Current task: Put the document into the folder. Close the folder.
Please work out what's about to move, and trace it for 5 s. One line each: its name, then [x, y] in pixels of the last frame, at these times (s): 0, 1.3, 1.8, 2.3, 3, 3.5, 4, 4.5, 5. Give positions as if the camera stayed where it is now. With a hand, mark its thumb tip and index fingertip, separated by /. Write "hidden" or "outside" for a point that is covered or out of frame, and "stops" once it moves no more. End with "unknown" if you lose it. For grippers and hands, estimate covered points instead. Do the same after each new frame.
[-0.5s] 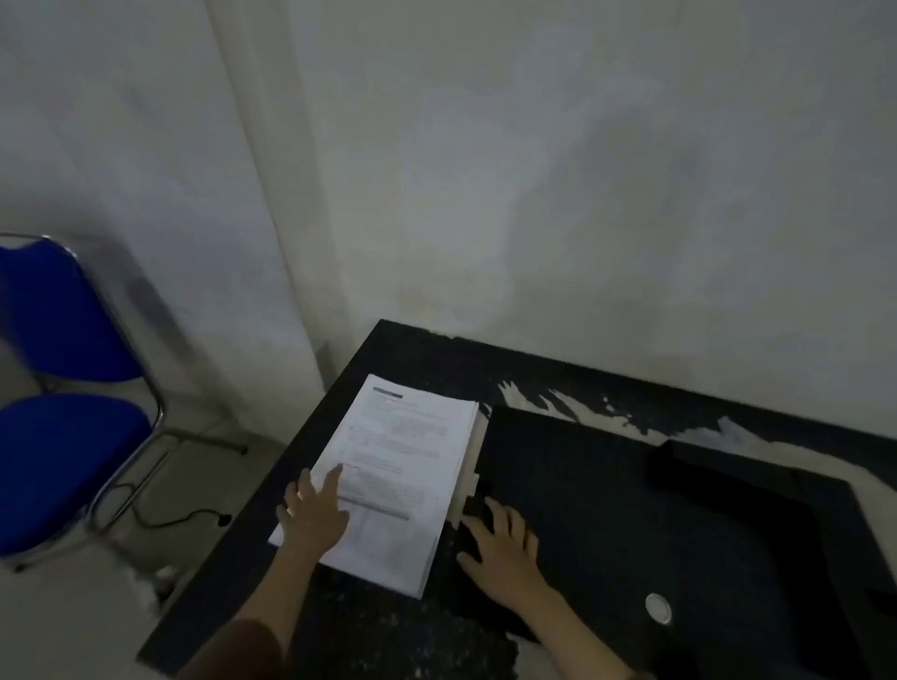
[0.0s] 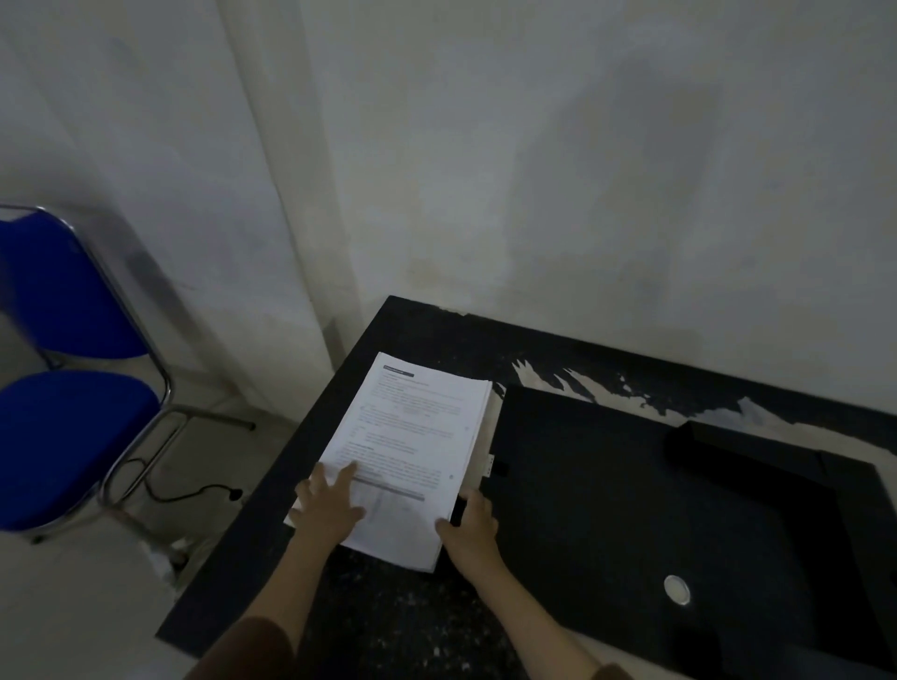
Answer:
stack of white printed papers: [401, 451] [608, 498] [629, 518] [639, 537] [781, 565] [800, 569] stops
black box folder: [680, 530] [680, 530] [680, 530] [680, 530] [680, 530] [680, 530] [680, 530] [680, 530] [722, 557]
left hand: [366, 503]/[353, 456] [531, 521]/[526, 471] [553, 558]/[541, 503] [560, 574]/[548, 516] [714, 609]/[713, 547] [752, 614]/[724, 550] [552, 532]/[537, 495] [504, 549]/[483, 504] [530, 481]/[534, 445]
right hand: [438, 522]/[447, 493] [726, 592]/[737, 554] [834, 661]/[871, 641] [854, 660]/[864, 641] [854, 652]/[835, 672] [821, 664]/[859, 641] [697, 614]/[708, 557] [603, 644]/[609, 557] [625, 622]/[625, 540]

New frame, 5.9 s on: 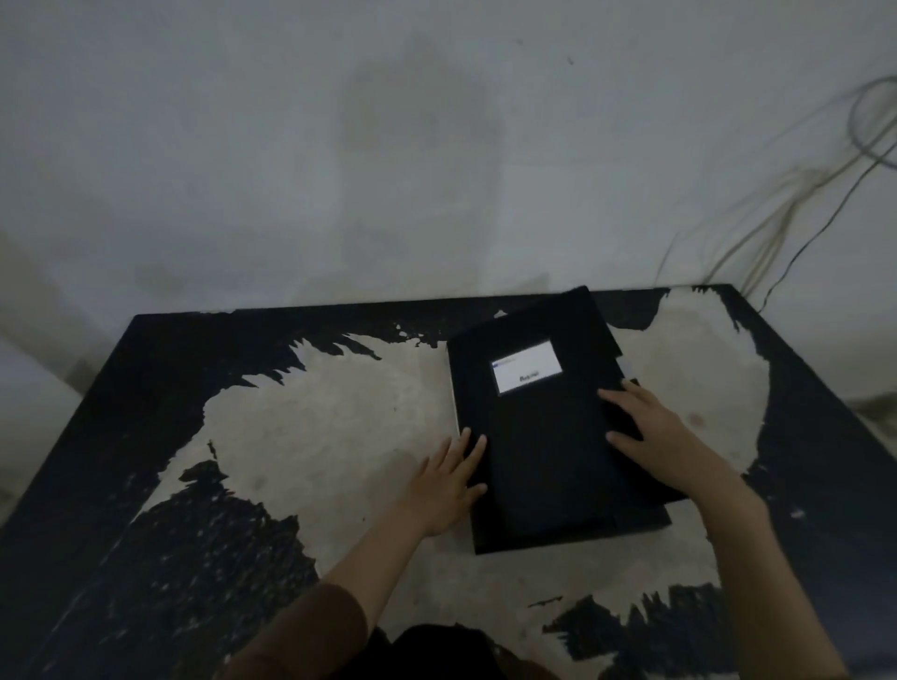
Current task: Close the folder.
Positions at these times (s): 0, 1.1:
black box folder: [558, 423] [537, 437]
left hand: [484, 484]/[482, 436] [474, 459]/[476, 431]
right hand: [607, 433]/[598, 389] [559, 462]/[582, 416]

